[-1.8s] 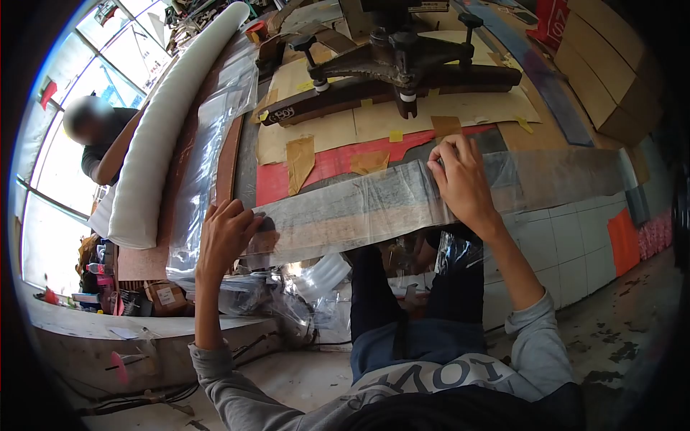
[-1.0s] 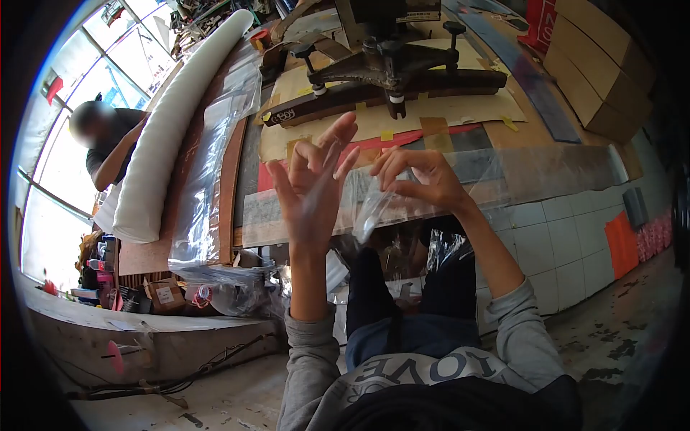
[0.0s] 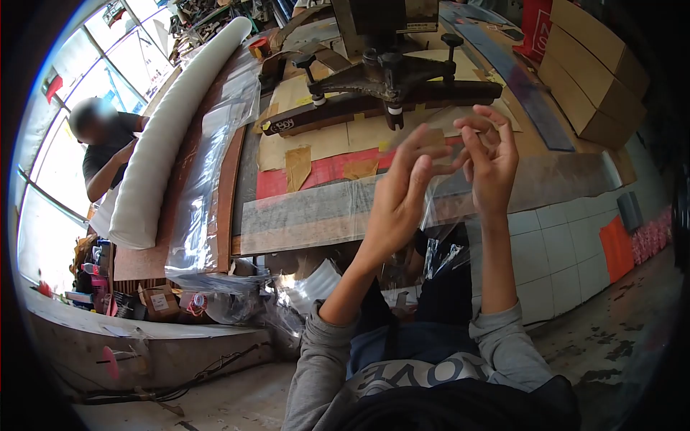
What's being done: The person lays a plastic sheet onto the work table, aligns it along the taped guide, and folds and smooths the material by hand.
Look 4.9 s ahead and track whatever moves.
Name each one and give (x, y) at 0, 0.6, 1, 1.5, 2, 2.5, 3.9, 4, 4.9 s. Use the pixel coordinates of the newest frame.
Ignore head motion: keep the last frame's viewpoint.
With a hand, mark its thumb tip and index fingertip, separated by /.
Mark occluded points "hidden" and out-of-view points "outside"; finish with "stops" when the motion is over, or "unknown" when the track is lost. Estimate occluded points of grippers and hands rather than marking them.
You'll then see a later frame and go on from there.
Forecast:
long translucent plastic strip: (442, 194) (442, 194) (442, 194) (442, 194) (421, 204) (422, 196) stops
clear plastic film sheet: (440, 205) (426, 203) (424, 209) (421, 222) (419, 211) (415, 204) (413, 198) stops
left hand: (435, 163)/(423, 129) (402, 175)/(386, 134) (401, 190)/(396, 180) (402, 212)/(394, 185) (388, 194)/(382, 169) (381, 176)/(377, 154) (382, 169)/(376, 150) stops
right hand: (469, 126)/(472, 112) (452, 174)/(444, 153) (442, 188)/(439, 171) (434, 181)/(440, 171) (419, 162)/(431, 152) (412, 154)/(422, 144) (418, 146)/(420, 141) stops

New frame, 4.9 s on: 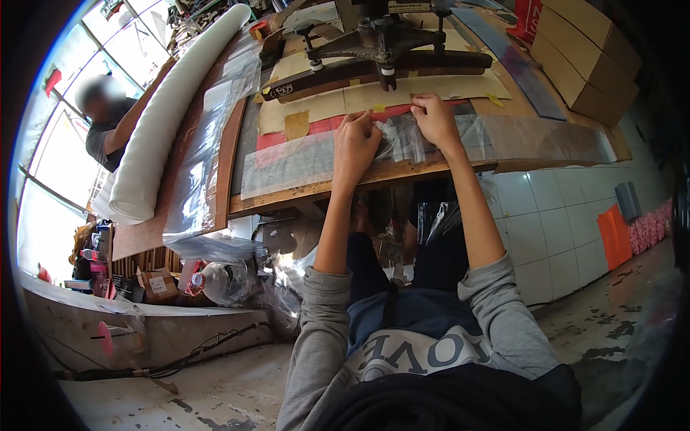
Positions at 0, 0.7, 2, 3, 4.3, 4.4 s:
clear plastic film sheet: (409, 154) (408, 152) (407, 152) (428, 158) (418, 159) (418, 160)
left hand: (374, 125)/(371, 109) (373, 130)/(369, 111) (373, 131)/(369, 111) (393, 137)/(404, 128) (376, 118)/(369, 103) (374, 119)/(367, 104)
right hand: (412, 107)/(412, 102) (413, 106)/(413, 101) (413, 106)/(413, 100) (414, 98)/(420, 86) (432, 113)/(409, 98) (432, 114)/(409, 98)

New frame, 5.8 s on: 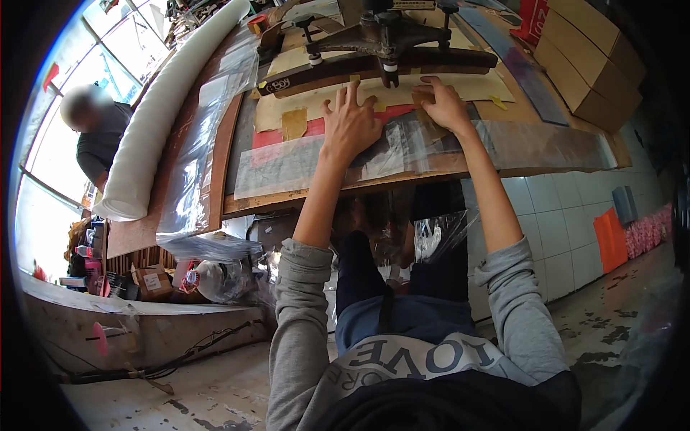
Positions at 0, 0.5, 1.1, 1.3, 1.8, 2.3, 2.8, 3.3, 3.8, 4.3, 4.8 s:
left hand: (376, 119)/(372, 98) (374, 118)/(369, 100) (372, 118)/(369, 99) (372, 119)/(368, 100) (373, 115)/(368, 97) (371, 107)/(367, 98) stops

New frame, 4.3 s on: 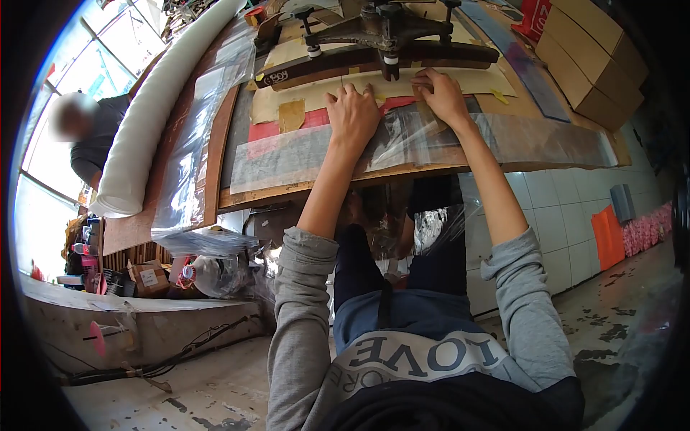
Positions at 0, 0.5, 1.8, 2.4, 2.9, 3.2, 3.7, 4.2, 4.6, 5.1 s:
clear plastic film sheet: (414, 151) (415, 150) (414, 150) (415, 150) (415, 150) (413, 148) (413, 146) (415, 138) stops

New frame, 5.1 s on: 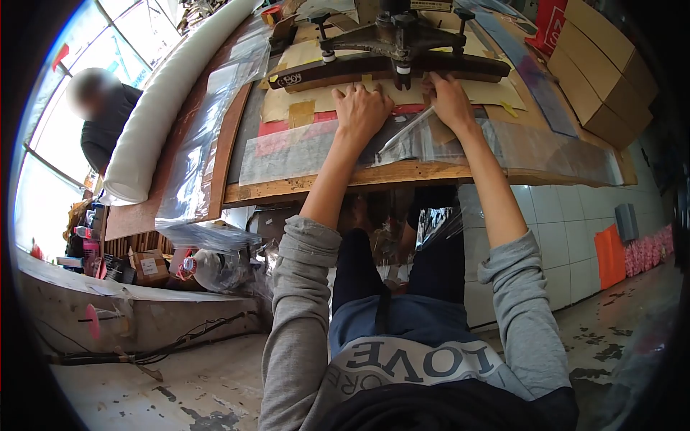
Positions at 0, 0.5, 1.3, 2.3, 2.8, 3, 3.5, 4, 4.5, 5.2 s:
left hand: (385, 98)/(378, 89) (384, 98)/(378, 90) (384, 93)/(377, 85) (412, 119)/(402, 99) (413, 118)/(403, 97) (413, 116)/(405, 95) (409, 112)/(405, 93) (411, 109)/(407, 89) (410, 107)/(405, 88) (405, 108)/(405, 89)
right hand: (431, 90)/(428, 81) (429, 94)/(422, 88) (432, 89)/(425, 83) (424, 102)/(423, 98) stops

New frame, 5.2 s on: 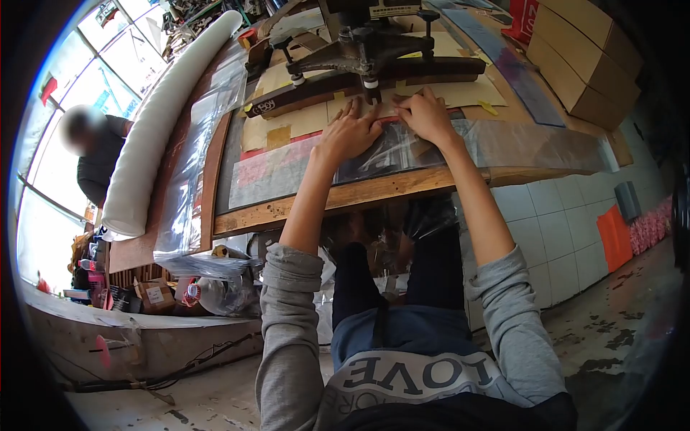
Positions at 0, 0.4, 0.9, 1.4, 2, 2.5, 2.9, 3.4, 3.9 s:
long translucent plastic strip: (404, 144) (405, 144) (404, 145) (406, 146) (400, 147) (394, 151) stops
clear plastic film sheet: (404, 152) (405, 152) (404, 152) (405, 154) (405, 156) (397, 162) (398, 162) (398, 162) (391, 161)
left hand: (379, 122)/(378, 102) (377, 123)/(377, 101) (378, 124)/(378, 100) (374, 124)/(372, 110) (375, 146)/(373, 130) (388, 161)/(378, 135) unknown
right hand: (397, 111)/(397, 106) (396, 110)/(394, 101) (396, 110)/(395, 103) (396, 109)/(394, 103) (392, 114)/(395, 115) (404, 147)/(404, 143) (404, 147)/(404, 143) (404, 148)/(405, 143) (397, 157)/(400, 141)

